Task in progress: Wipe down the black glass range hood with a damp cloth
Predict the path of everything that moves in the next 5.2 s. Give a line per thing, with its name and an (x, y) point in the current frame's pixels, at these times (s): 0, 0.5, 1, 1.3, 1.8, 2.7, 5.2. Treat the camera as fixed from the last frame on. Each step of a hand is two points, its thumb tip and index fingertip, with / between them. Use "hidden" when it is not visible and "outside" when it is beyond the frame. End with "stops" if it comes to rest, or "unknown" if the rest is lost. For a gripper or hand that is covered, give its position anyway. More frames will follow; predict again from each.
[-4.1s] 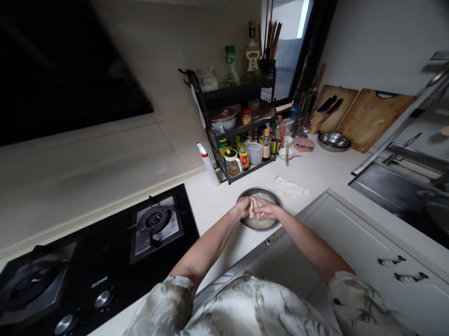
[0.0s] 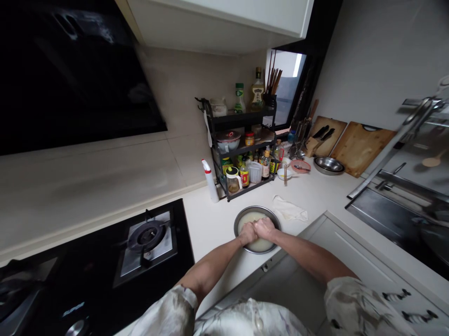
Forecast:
pale yellow cleaning cloth: (255, 227) (255, 226) (256, 224) (230, 213) (158, 233) (82, 271) outside
right hand: (252, 232)/(256, 227) (253, 229)/(257, 227) (255, 223)/(256, 222) (236, 220)/(233, 209) (166, 209)/(173, 209) (92, 253)/(117, 242) outside

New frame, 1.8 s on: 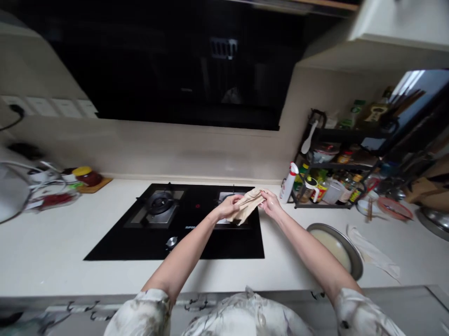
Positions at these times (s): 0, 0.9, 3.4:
pale yellow cleaning cloth: (248, 204) (206, 205) (226, 67)
left hand: (242, 209)/(246, 200) (207, 190)/(212, 197) (192, 217)/(193, 216)
right hand: (258, 190)/(258, 192) (215, 197)/(222, 197) (230, 48)/(233, 44)

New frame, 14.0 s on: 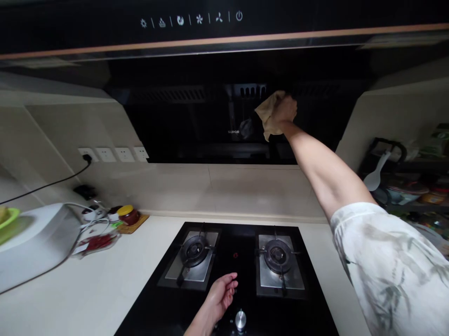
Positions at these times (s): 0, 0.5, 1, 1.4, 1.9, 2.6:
pale yellow cleaning cloth: (269, 113) (265, 134) (286, 198) (328, 297) (269, 332) (344, 292)
left hand: (231, 277)/(235, 275) (235, 272)/(237, 270) (229, 268)/(229, 268) (215, 272)/(216, 269) (200, 287)/(202, 284) (252, 280)/(255, 278)
right hand: (278, 97)/(280, 103) (273, 119)/(275, 127) (292, 194)/(291, 195) (332, 279)/(332, 279) outside (347, 301)/(343, 293)

